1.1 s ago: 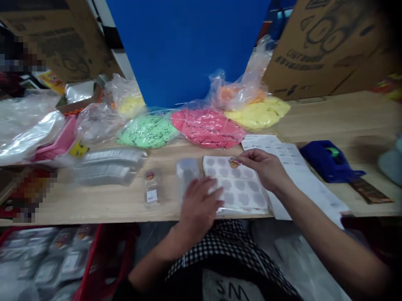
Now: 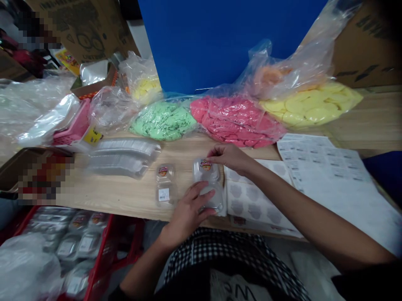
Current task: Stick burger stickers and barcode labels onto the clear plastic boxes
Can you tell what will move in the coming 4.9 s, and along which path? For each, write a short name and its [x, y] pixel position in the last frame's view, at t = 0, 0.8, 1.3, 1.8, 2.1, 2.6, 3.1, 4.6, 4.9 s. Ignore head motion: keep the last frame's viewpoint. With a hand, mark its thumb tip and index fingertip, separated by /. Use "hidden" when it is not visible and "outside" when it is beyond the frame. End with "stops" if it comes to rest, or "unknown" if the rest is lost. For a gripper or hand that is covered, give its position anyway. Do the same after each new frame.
white barcode label sheet: [347, 189] [347, 189] [342, 199] [304, 222] [290, 209] [290, 215] [282, 208] [347, 193] [350, 196]
left hand: [215, 212]/[215, 194] [214, 207]/[217, 191] [301, 237]/[300, 229] [315, 194]/[296, 178] [320, 208]/[301, 187] [306, 202]/[297, 187] [301, 201]/[293, 186] [359, 188]/[345, 176] [294, 181]/[315, 191]
right hand: [205, 161]/[209, 159] [293, 170]/[286, 160] [361, 237]/[346, 217] [348, 261]/[340, 231] [319, 209]/[311, 193] [311, 202]/[301, 194] [310, 204]/[296, 195] outside/[399, 201] [321, 212]/[309, 200]

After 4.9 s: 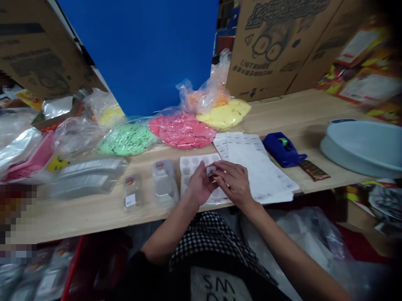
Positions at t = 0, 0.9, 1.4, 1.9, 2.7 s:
white barcode label: [211, 171] [178, 185] [161, 182] [158, 188] [160, 188]
left hand: [205, 162]/[216, 165] [175, 173]/[186, 172] [166, 200]/[151, 173] [168, 202]/[154, 175] [167, 201]/[158, 178]
right hand: [218, 176]/[213, 172] [180, 183]/[184, 181] [164, 178]/[170, 180] [160, 184]/[164, 185] [161, 186]/[165, 179]

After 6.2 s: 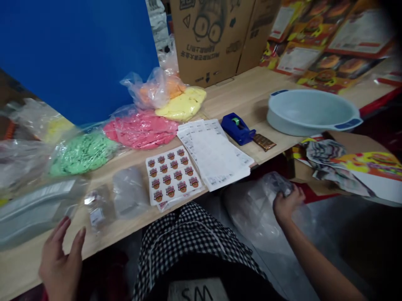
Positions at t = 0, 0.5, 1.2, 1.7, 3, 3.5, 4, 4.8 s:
white barcode label sheet: [217, 154] [214, 154] [195, 181] [190, 200] [199, 178] [190, 182] [197, 186] [200, 193]
white barcode label: hidden hidden hidden hidden hidden [151, 220] [154, 224] [153, 228]
left hand: [87, 227]/[73, 215] [165, 211]/[169, 203] [182, 159]/[191, 164] [187, 182]/[186, 171] [183, 173]/[181, 175] [183, 174]/[182, 167] [194, 184]/[191, 183] [197, 183]/[193, 173]
right hand: [281, 190]/[293, 182] [212, 177]/[207, 170] [215, 211]/[203, 206] [183, 177]/[177, 170] [161, 212]/[151, 211] [189, 173]/[184, 167] [194, 174]/[190, 169] [196, 175]/[192, 174]

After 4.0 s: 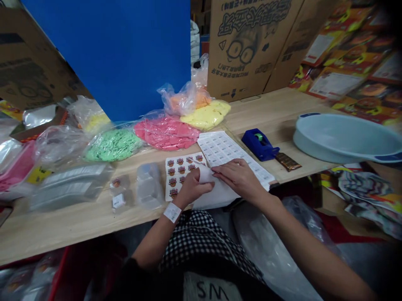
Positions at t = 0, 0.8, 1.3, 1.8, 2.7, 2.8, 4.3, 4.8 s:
white barcode label sheet: [215, 187] [219, 193] [217, 181] [211, 183] [223, 187] [224, 190] [235, 167] [235, 165]
white barcode label: [172, 212] [172, 215] [174, 212] [169, 211] [186, 204] [185, 204] [160, 212] [143, 224]
white barcode label: hidden hidden [228, 166] [178, 187] [200, 185] [200, 186] [167, 189] [154, 199]
left hand: [214, 185]/[211, 184] [217, 183]/[214, 175] [215, 182]/[212, 169] [208, 175]/[203, 164] [231, 169]/[232, 166] [229, 171]/[230, 168] [184, 161]/[188, 162] [175, 174]/[173, 162]
right hand: [215, 175]/[211, 171] [218, 176]/[213, 175] [238, 159]/[232, 158] [221, 179]/[217, 169] [232, 171]/[230, 177] [231, 174]/[230, 179] [221, 142]/[223, 145] [174, 162]/[182, 164]

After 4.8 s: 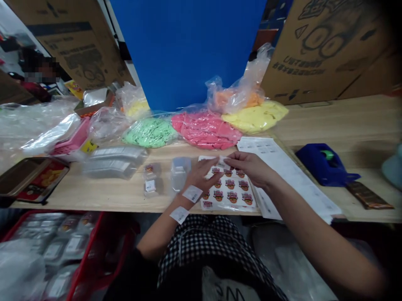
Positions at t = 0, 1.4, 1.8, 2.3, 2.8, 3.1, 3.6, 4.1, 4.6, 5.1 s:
white barcode label: [180, 214] [143, 218] stops
white barcode label: [192, 193] [157, 199] stops
white barcode label: [222, 162] [182, 183] stops
round burger sticker: [212, 197] [212, 197] [212, 197] [212, 197] [212, 197] [211, 197] [208, 176] [181, 161] stops
left hand: [220, 174]/[219, 161] [186, 196]/[176, 165] [186, 197]/[176, 166] [185, 195]/[185, 180] [185, 194]/[184, 185] stops
right hand: [223, 161]/[229, 165] [179, 180]/[182, 181] [180, 184]/[183, 182] [202, 175]/[203, 179] [208, 188]/[209, 191] [209, 188]/[209, 191] [203, 168]/[206, 171] [178, 155]/[180, 156] [178, 157]/[179, 158] [187, 154]/[186, 153]

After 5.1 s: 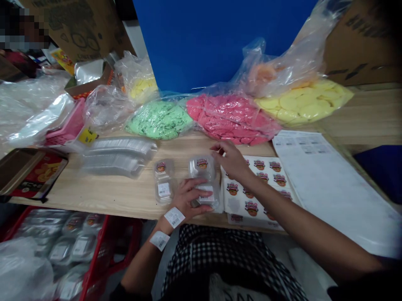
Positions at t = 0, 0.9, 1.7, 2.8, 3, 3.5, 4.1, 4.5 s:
white barcode label: [160, 239] [124, 255] [149, 256] [162, 249] stops
white barcode label: [174, 217] [134, 222] [167, 223] [207, 195] [207, 195] [207, 192] stops
white barcode label: [205, 195] [164, 189] stops
clear plastic clamshell box: [203, 181] [162, 178] [165, 181] stops
round burger sticker: [202, 164] [160, 162] [161, 169] stops
left hand: [213, 211]/[211, 194] [172, 205]/[158, 175] [194, 203]/[196, 188] [214, 211]/[200, 174] [214, 212]/[201, 175] [213, 211]/[212, 187] [212, 210]/[216, 197] [211, 210]/[214, 196]
right hand: [213, 153]/[212, 151] [223, 190]/[223, 194] [173, 222]/[166, 213] [207, 189]/[210, 192] [207, 190]/[211, 192] [228, 180]/[228, 180] [235, 181]/[233, 183] [235, 182]/[234, 185]

